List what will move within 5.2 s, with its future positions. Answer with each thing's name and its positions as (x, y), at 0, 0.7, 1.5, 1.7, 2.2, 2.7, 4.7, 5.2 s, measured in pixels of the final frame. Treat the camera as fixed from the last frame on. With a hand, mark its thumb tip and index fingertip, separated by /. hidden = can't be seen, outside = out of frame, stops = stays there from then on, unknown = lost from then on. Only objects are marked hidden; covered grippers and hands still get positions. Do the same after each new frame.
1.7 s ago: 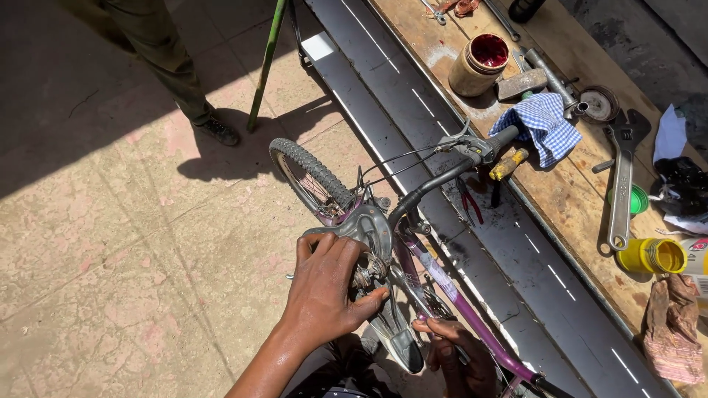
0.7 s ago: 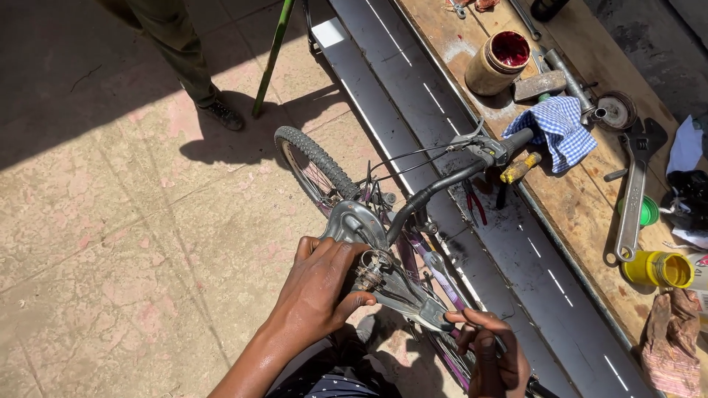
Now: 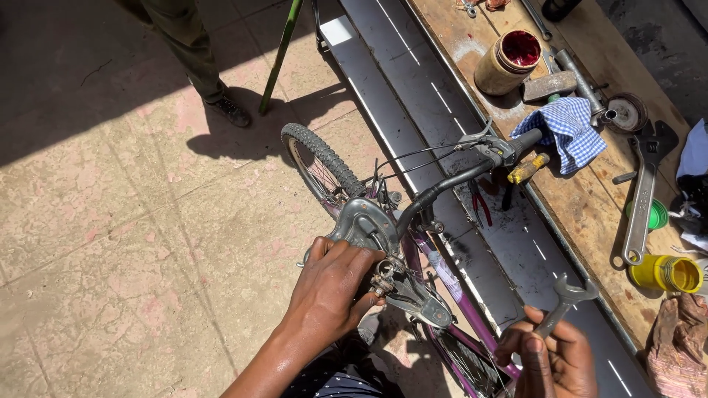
steel open-ended spanner: (551, 321) (473, 319) (441, 302) (495, 313) (498, 321) (583, 376) (505, 317) (471, 310)
left hand: (380, 298)/(382, 259) (374, 303)/(386, 264) (377, 305)/(383, 246) (377, 307)/(382, 250) (374, 305)/(372, 248) (371, 303)/(363, 259) (381, 323)/(367, 280) (387, 325)/(371, 285)
right hand: (527, 333)/(524, 311) (475, 345)/(476, 328) (469, 335)/(463, 310) (502, 352)/(487, 318) (497, 347)/(499, 314) (539, 389)/(541, 347) (488, 352)/(473, 331) (453, 341)/(435, 333)

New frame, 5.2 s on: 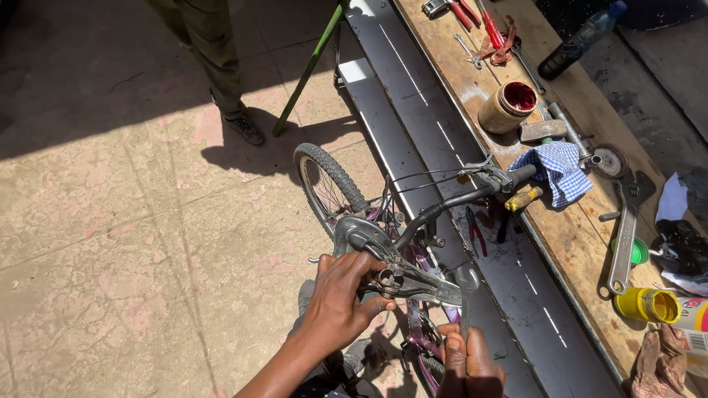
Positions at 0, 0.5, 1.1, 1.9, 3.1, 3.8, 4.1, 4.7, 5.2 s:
worn black and yellow bicycle saddle: (385, 265) (382, 275) (384, 279) (376, 274) (398, 285) (478, 335) (497, 351) (479, 363) (474, 368)
steel open-ended spanner: (466, 314) (439, 329) (428, 318) (423, 321) (516, 317) (520, 393) (525, 389) (532, 396) outside
left hand: (394, 310)/(379, 279) (399, 312)/(384, 302) (408, 319)/(384, 298) (407, 315)/(389, 296) (401, 309)/(398, 286) (460, 320)/(463, 317) (477, 339)/(476, 346) (459, 357)/(442, 332) (428, 356)/(428, 347)
right hand: (448, 340)/(431, 336) (449, 350)/(441, 326) (432, 321)/(421, 304) (431, 323)/(418, 306) (539, 338)/(527, 314) outside/(499, 364) outside/(494, 368) outside/(522, 379) outside

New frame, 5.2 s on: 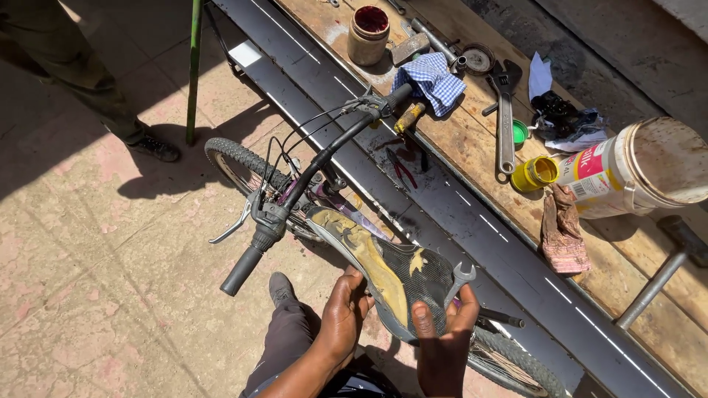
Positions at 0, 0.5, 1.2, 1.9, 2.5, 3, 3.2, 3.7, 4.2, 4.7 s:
worn black and yellow bicycle saddle: (393, 273) (396, 306) (418, 339) (547, 355) (537, 346) (541, 341) (541, 339) (534, 326) stops
steel open-ended spanner: (452, 292) (450, 331) (489, 378) hidden hidden (592, 318) (588, 312) (581, 311) (575, 312) (571, 320)
left hand: (353, 279)/(358, 273) (392, 293)/(353, 287) (438, 322)/(389, 303) (566, 364)/(538, 329) (562, 350)/(524, 321) (560, 349)/(518, 326) (561, 351)/(510, 322) (555, 330)/(532, 323) (568, 315)/(550, 307) (549, 323)/(525, 332)
right hand: (418, 304)/(462, 285) (426, 346)/(452, 319) (467, 371)/(462, 376) (567, 386)/(571, 353) (566, 362)/(560, 329) (570, 334)/(566, 300) (568, 324)/(560, 290) (569, 315)/(560, 297) (564, 316)/(561, 304) (562, 322)/(568, 316)

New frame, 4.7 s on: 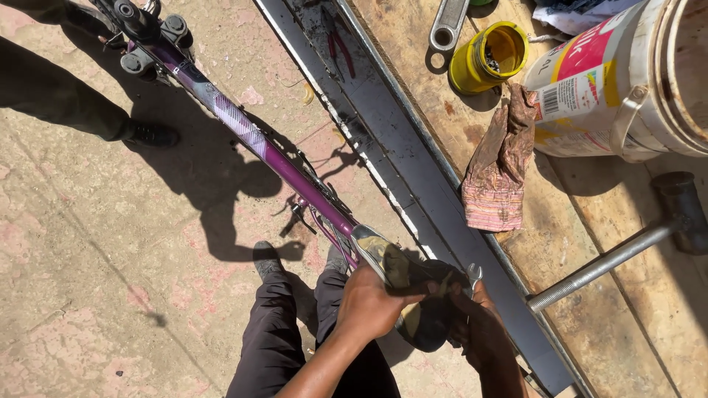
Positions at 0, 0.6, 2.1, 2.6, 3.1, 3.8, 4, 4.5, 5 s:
worn black and yellow bicycle saddle: (414, 287) (410, 289) (362, 319) (349, 351) (344, 349) (341, 342) (340, 341) (346, 343) (336, 343)
steel open-ended spanner: (472, 285) (472, 307) (442, 344) (429, 344) (354, 309) stops
purple bicycle: (264, 149) (264, 149) (237, 176) (229, 196) (227, 194) (229, 191) (228, 191) (229, 189) (230, 195)
left hand: (427, 291)/(383, 300) (425, 273)/(405, 290) (378, 309)/(324, 307) (365, 336)/(348, 329) (364, 338)/(346, 335) (369, 328)/(345, 328) (367, 328)/(346, 322) (371, 334)/(345, 325) (364, 326)/(344, 326)
right hand: (454, 288)/(475, 278) (453, 296)/(462, 304) (405, 347)/(418, 327) (439, 341)/(414, 339) (356, 312)/(355, 317) (355, 316)/(355, 316) (370, 319)/(371, 328) (354, 305)/(354, 307) (356, 316)/(361, 319)

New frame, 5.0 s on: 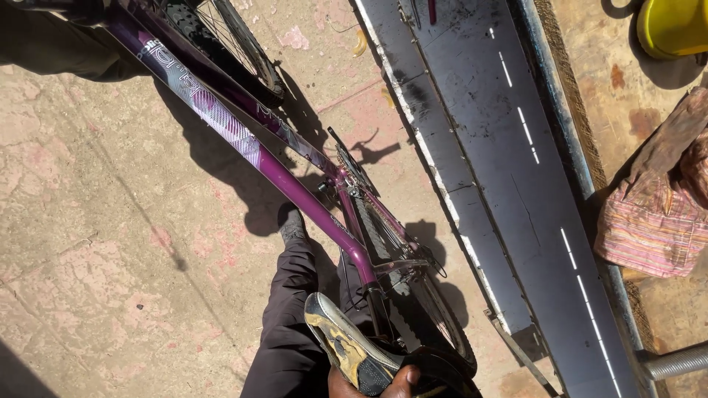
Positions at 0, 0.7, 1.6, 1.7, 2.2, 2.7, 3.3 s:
steel open-ended spanner: (402, 326) (399, 326) (406, 294) (407, 290) (386, 274) (399, 270) (395, 331)
left hand: (411, 350)/(384, 342) (411, 356)/(356, 326) (404, 366)/(351, 316) (405, 361)/(356, 312) (404, 371)/(358, 336) (407, 370)/(366, 322) (412, 374)/(373, 324)
right hand: (399, 330)/(404, 333) (397, 328)/(396, 326) (401, 318)/(395, 305) (381, 313)/(372, 301) (371, 279)/(371, 302) (390, 275)/(382, 292) (397, 325)/(396, 338)

